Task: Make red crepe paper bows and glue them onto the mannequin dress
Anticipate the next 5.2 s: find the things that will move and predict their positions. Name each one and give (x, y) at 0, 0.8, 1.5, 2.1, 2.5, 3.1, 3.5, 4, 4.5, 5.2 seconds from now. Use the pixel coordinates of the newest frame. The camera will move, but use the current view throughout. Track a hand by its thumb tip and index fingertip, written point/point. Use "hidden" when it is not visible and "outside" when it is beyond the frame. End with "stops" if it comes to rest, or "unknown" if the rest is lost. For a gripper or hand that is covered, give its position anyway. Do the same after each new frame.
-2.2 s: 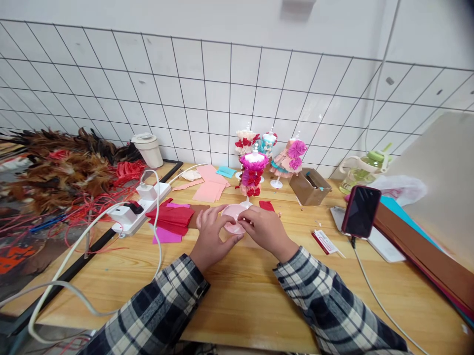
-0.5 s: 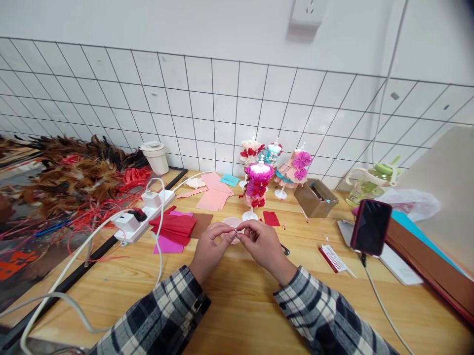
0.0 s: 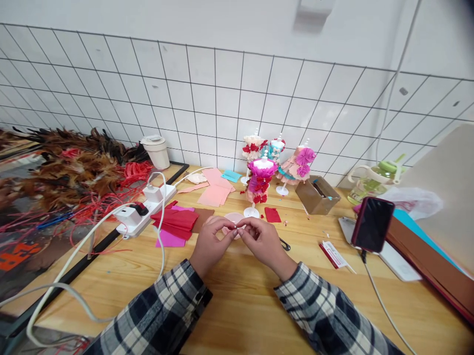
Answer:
left hand: (238, 230)/(235, 230) (231, 231)/(235, 229) (244, 201)/(243, 187) (257, 200)/(255, 204) (257, 200)/(256, 203) (258, 202)/(256, 208) (258, 202)/(255, 209) (255, 205)/(252, 213) unknown
right hand: (241, 233)/(237, 229) (255, 221)/(249, 219) (273, 192)/(268, 192) (267, 192)/(266, 191) (272, 188)/(269, 187) (274, 187)/(271, 185) (273, 189)/(271, 186) (273, 188)/(271, 189) (271, 189)/(271, 191) (261, 221)/(262, 221)

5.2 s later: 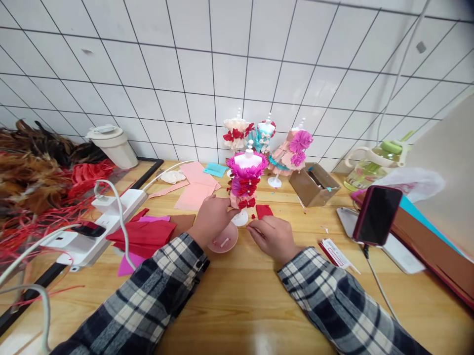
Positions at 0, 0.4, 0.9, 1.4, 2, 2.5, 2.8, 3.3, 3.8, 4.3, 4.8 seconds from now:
small round pink plastic dish: (223, 238) (220, 244) (208, 245) (212, 252) (211, 256) (215, 250) (219, 244) (228, 238) stops
left hand: (239, 209)/(234, 210) (224, 228)/(218, 207) (222, 255)/(215, 220) (221, 267)/(218, 223) (224, 272)/(221, 225) (221, 263)/(215, 221) (224, 241)/(215, 208) (240, 224)/(236, 214) (244, 212)/(240, 212) (245, 205)/(243, 215) (245, 206)/(241, 215)
right hand: (250, 229)/(251, 227) (235, 237)/(234, 235) (219, 248)/(217, 246) (224, 254)/(222, 255) (222, 254)/(220, 254) (225, 240)/(223, 238) (263, 214)/(258, 212) (257, 206)/(253, 204) (254, 206)/(250, 204) (250, 205)/(248, 203) (250, 207)/(250, 207)

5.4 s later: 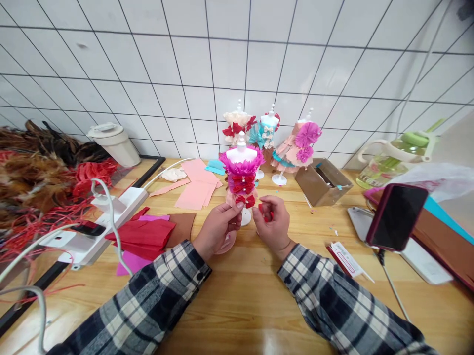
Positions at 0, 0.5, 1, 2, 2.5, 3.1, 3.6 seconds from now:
mini mannequin in magenta dress with red bows: (241, 177) (240, 180) (257, 173) (289, 167) (289, 168) (283, 172) (276, 166)
left hand: (244, 205)/(240, 214) (243, 230)/(242, 219) (219, 266)/(223, 255) (211, 258)/(217, 237) (208, 256)/(210, 234) (216, 257)/(219, 242) (247, 249)/(243, 227)
right hand: (256, 209)/(258, 200) (245, 222)/(243, 216) (254, 209)/(259, 207) (282, 200)/(284, 202) (277, 210)/(277, 200) (276, 195)/(282, 198) (258, 210)/(254, 226)

